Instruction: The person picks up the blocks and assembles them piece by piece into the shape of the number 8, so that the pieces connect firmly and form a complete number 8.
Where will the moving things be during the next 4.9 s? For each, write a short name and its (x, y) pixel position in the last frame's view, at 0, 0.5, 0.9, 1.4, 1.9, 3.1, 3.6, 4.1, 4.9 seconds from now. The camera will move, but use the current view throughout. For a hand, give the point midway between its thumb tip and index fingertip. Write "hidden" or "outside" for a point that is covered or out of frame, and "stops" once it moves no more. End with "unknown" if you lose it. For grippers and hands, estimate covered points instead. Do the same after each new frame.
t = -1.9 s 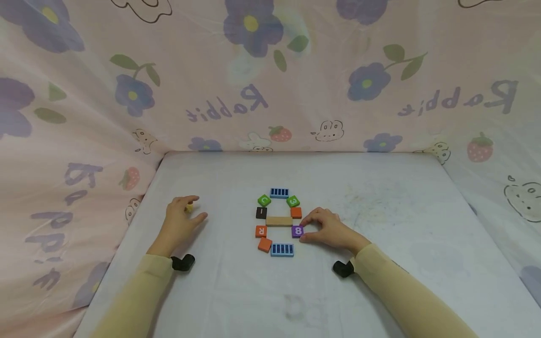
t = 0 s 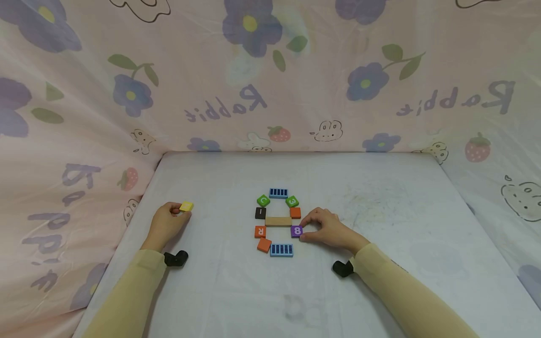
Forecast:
yellow square block: (187, 207) (187, 207) (194, 210) (267, 233) (300, 246) stops
left hand: (185, 211) (183, 211) (194, 212) (267, 235) (300, 249) (301, 252) (300, 251) (305, 249) (305, 245)
right hand: (303, 235) (305, 222) (302, 214) stops

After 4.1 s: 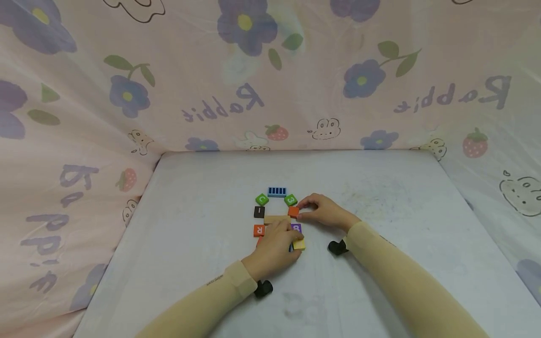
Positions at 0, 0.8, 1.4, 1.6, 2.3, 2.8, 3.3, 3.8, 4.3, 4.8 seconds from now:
left hand: (304, 247) (304, 243) (305, 244) (307, 245) (304, 239) (264, 220) (294, 244) (299, 246) stops

